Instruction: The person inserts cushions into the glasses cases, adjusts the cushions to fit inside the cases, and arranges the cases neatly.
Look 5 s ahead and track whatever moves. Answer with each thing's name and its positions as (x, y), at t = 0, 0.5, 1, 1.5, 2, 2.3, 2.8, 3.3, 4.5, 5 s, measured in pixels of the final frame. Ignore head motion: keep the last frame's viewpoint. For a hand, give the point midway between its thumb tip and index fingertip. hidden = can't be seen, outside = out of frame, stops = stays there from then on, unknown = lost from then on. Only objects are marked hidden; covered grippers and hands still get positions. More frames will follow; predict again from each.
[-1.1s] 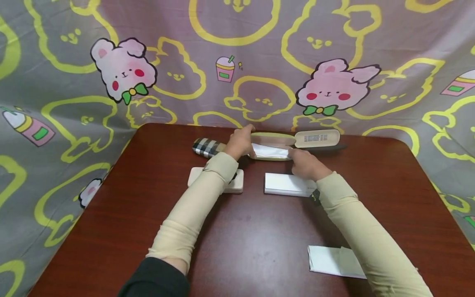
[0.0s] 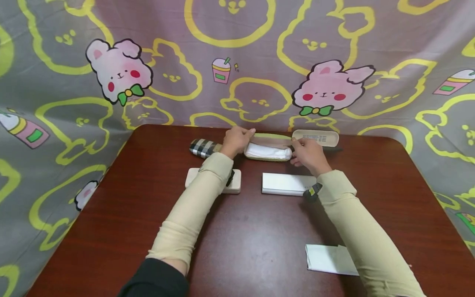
olive green glasses case: (268, 147) (268, 147) (269, 149) (270, 150) (271, 152) (273, 152) (283, 152) stops
white folded cloth cushion: (331, 259) (331, 259) (331, 259) (331, 259) (331, 259) (331, 259) (331, 259) (331, 259) (331, 259) (345, 257)
left hand: (253, 135) (252, 135) (252, 139) (253, 140) (252, 146) (253, 147) (258, 143) (281, 159) (312, 247) (316, 251)
right hand: (293, 141) (290, 137) (288, 140) (289, 142) (290, 147) (292, 148) (298, 146) (319, 161) (357, 238) (366, 258)

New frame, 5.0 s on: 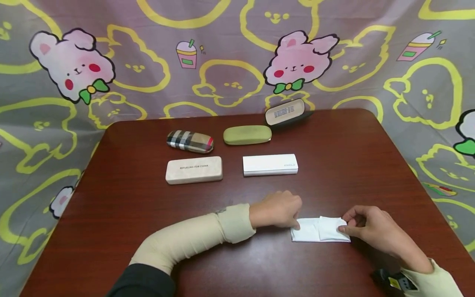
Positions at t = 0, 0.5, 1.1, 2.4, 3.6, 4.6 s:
black glasses case with beige lining: (287, 116) (287, 116) (287, 116) (287, 116) (299, 125) (302, 128)
white folded cloth cushion: (321, 229) (321, 226) (320, 215) (297, 113) (301, 127) (301, 132)
left hand: (295, 227) (298, 220) (301, 214) (285, 114) (289, 125) (283, 130)
right hand: (342, 227) (344, 225) (340, 211) (311, 108) (316, 121) (316, 126)

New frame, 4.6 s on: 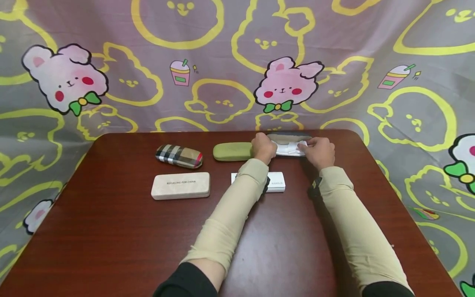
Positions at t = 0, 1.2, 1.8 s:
right hand: (304, 143) (314, 138) (314, 133)

